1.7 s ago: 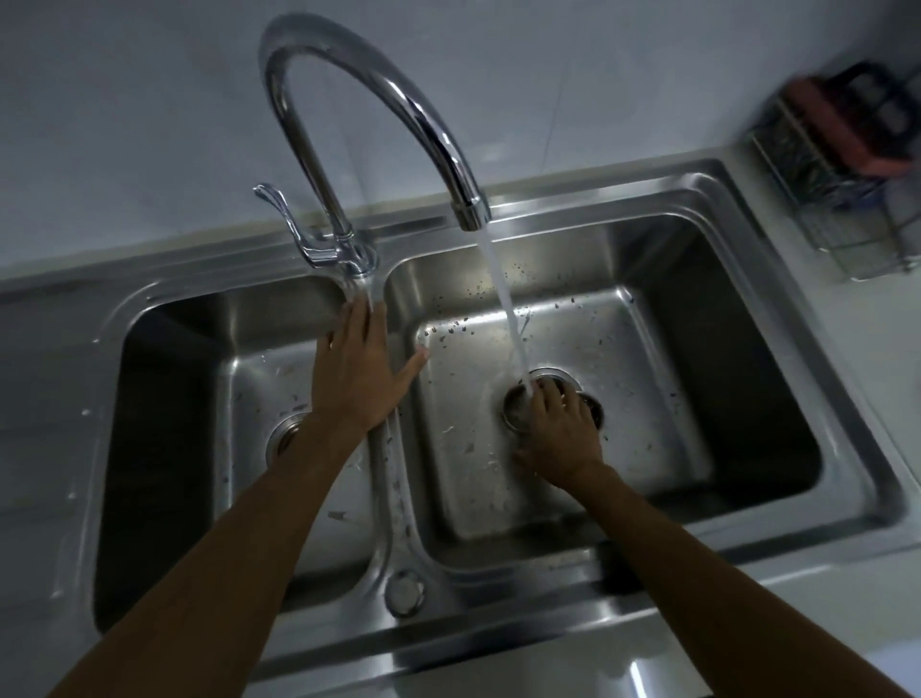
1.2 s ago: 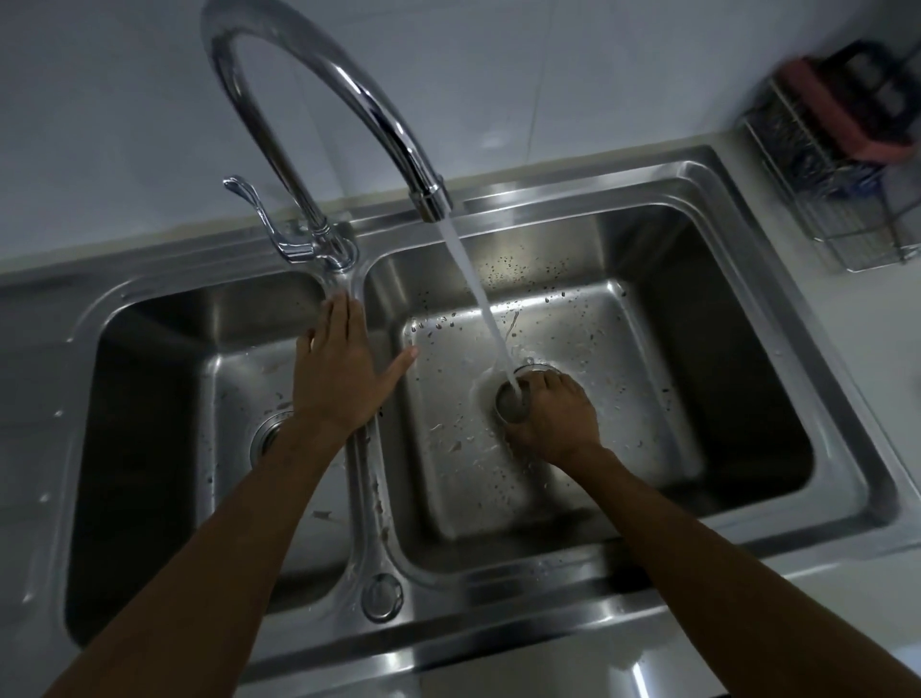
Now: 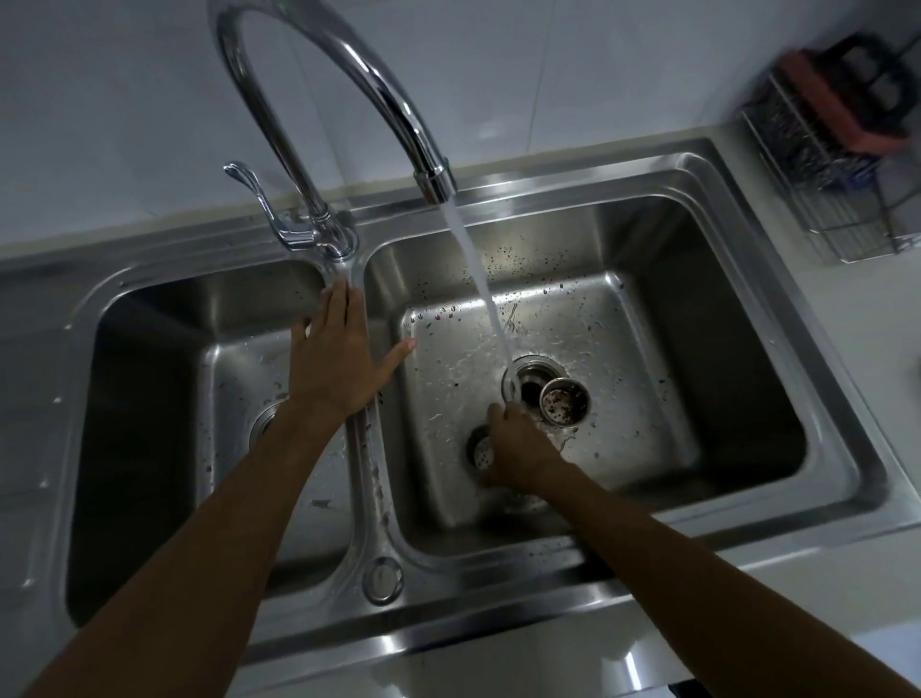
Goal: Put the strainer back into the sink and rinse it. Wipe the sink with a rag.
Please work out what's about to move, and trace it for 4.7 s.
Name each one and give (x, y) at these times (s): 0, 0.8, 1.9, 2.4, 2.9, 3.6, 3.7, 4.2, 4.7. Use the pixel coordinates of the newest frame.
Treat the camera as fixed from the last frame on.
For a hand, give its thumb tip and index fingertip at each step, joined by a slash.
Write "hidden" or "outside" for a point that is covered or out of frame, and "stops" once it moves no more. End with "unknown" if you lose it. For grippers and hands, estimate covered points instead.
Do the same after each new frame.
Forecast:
round metal sink strainer: (564, 402) (529, 384) (546, 394) (551, 436) (555, 439) stops
chrome faucet lever: (263, 204) (263, 204) (263, 204) (263, 204) (265, 195) (272, 206) (275, 209) (277, 217) (277, 217)
left hand: (413, 338)/(351, 283) (417, 338)/(353, 284) (416, 336)/(353, 282) (417, 335)/(358, 282) (277, 191)/(228, 137) (256, 228)/(254, 181) (261, 234)/(256, 187) (379, 310)/(325, 238) (710, 380)/(680, 304)
right hand: (480, 482)/(494, 421) (511, 415)/(529, 371) (527, 404)/(574, 385) (524, 450)/(565, 395) (342, 243)/(337, 220) (318, 257)/(315, 222) (319, 267)/(320, 233) (382, 277)/(381, 263) (784, 392)/(794, 348)

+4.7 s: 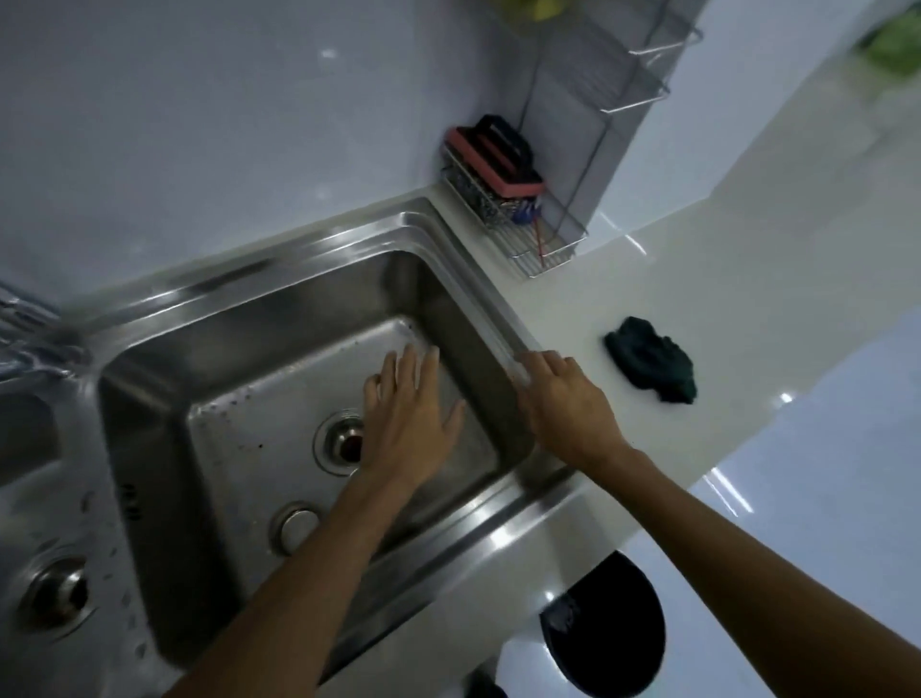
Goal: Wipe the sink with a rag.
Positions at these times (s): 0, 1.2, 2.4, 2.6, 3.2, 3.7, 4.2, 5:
dark green rag: (652, 360) (319, 427) (201, 618) (203, 636) (140, 476) (252, 386) (273, 407) (468, 419)
left hand: (462, 400)/(428, 344) (304, 524)/(245, 476) (205, 670)/(124, 602) outside/(124, 623) (201, 602)/(140, 549) (200, 457)/(122, 423) (203, 461)/(127, 422) (219, 449)/(148, 412)
right hand: (515, 395)/(517, 358) (335, 438)/(314, 418) (214, 639)/(177, 632) (214, 644)/(167, 647) (187, 502)/(122, 479) (284, 384)/(246, 369) (290, 430)/(262, 408) (496, 439)/(447, 413)

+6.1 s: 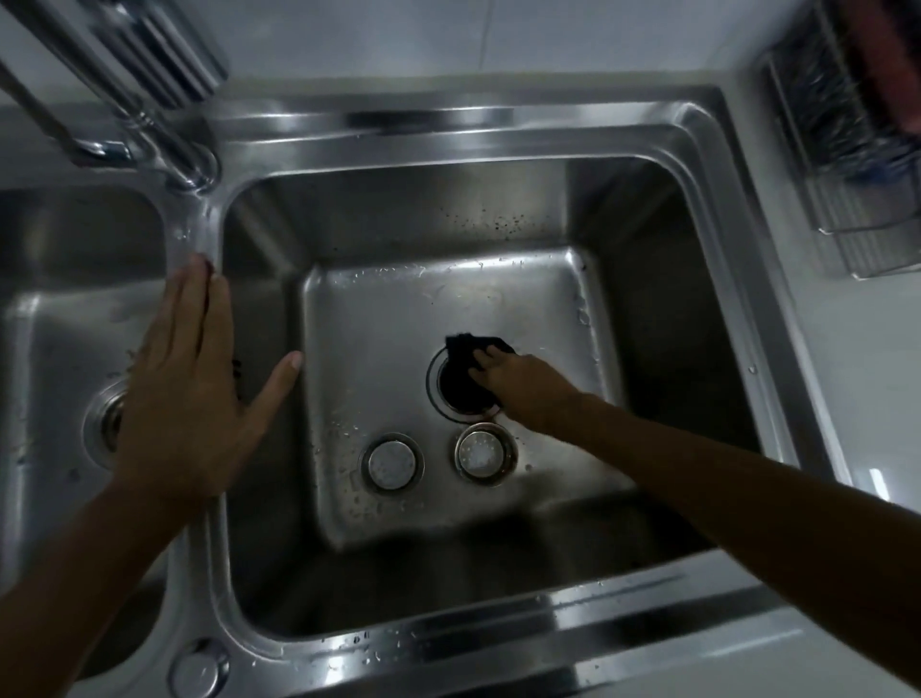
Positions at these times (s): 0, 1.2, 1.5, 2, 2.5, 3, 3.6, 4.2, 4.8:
dark green rag: (473, 370) (365, 517) (344, 557) (201, 474) (189, 216) outside (63, 333) (120, 385) (170, 413)
left hand: (293, 352)/(210, 269) (303, 354)/(220, 273) (298, 343)/(220, 267) (102, 398)/(91, 332) outside outside outside outside outside
right hand: (499, 389)/(470, 359) (399, 528)/(363, 530) (384, 549)/(338, 541) (235, 527)/(177, 490) (234, 264)/(182, 194) outside (64, 384)/(74, 339) (149, 425)/(83, 362) (192, 455)/(176, 388)

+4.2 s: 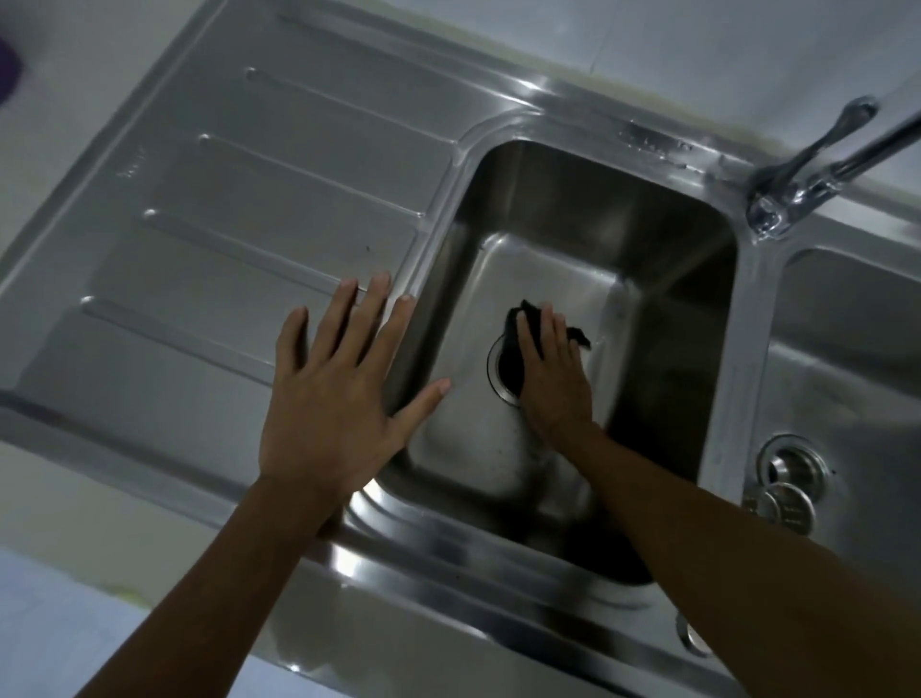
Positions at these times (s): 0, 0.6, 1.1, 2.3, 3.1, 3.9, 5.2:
dark green rag: (535, 340) (543, 379) (446, 439) (501, 448) (534, 355) (465, 327) (448, 320)
left hand: (433, 380)/(397, 294) (432, 393)/(393, 310) (433, 381)/(395, 300) (434, 385)/(394, 303) (438, 380)/(397, 300) (444, 391)/(401, 309) (408, 377)/(392, 309)
right hand: (529, 378)/(528, 311) (543, 418)/(556, 359) (457, 458)/(422, 425) (513, 463)/(478, 428) (527, 332)/(530, 332) (454, 365)/(464, 306) (461, 347)/(457, 308)

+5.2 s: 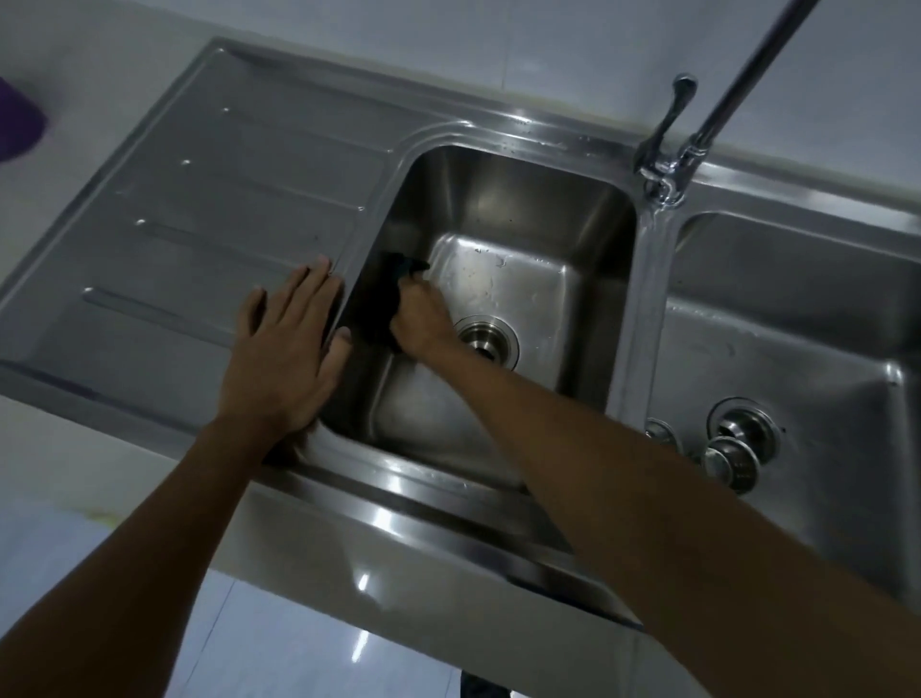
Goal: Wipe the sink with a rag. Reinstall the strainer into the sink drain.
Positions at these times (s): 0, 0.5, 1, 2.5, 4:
dark green rag: (389, 295) (526, 297) (547, 417) (592, 420) outside
left hand: (340, 331)/(331, 280) (338, 340)/(321, 288) (344, 333)/(322, 279) (516, 386)/(474, 333) (880, 515)/(855, 424)
right hand: (407, 323)/(405, 291) (537, 305)/(532, 281) (546, 408)/(548, 394) (602, 432)/(571, 433) outside

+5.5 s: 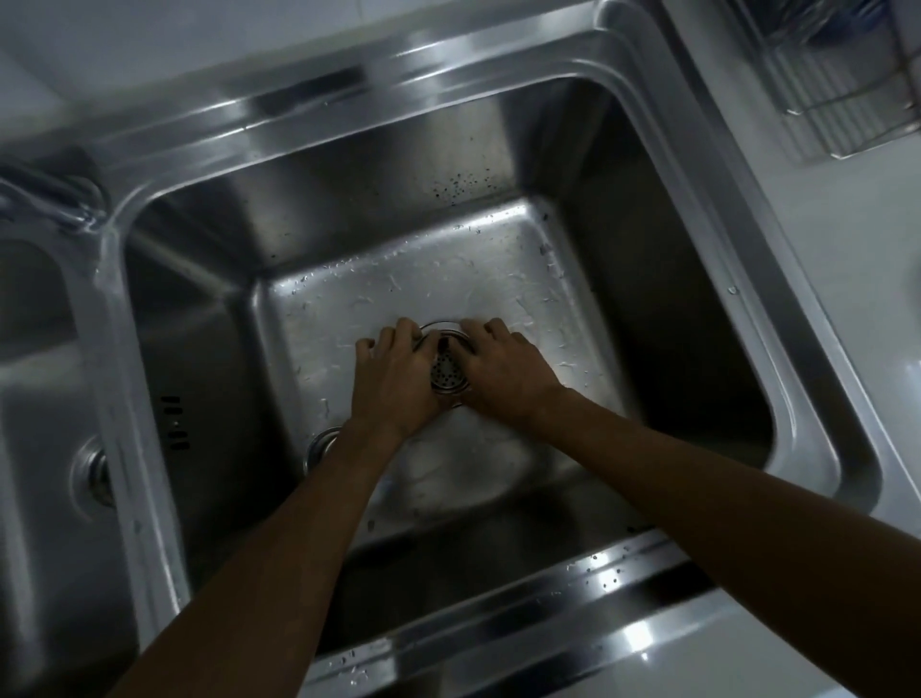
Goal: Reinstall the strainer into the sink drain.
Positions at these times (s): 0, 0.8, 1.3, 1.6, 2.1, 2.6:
round metal sink strainer: (324, 450) (348, 463) (361, 451) (362, 441) outside (97, 484)
left hand: (470, 392)/(438, 335) (343, 491)/(324, 429) (361, 472)/(334, 427) (383, 480)/(327, 409) outside (101, 510)/(58, 453)
right hand: (455, 382)/(452, 334) (349, 496)/(347, 419) (368, 487)/(359, 407) (391, 500)/(357, 381) outside (107, 512)/(87, 439)

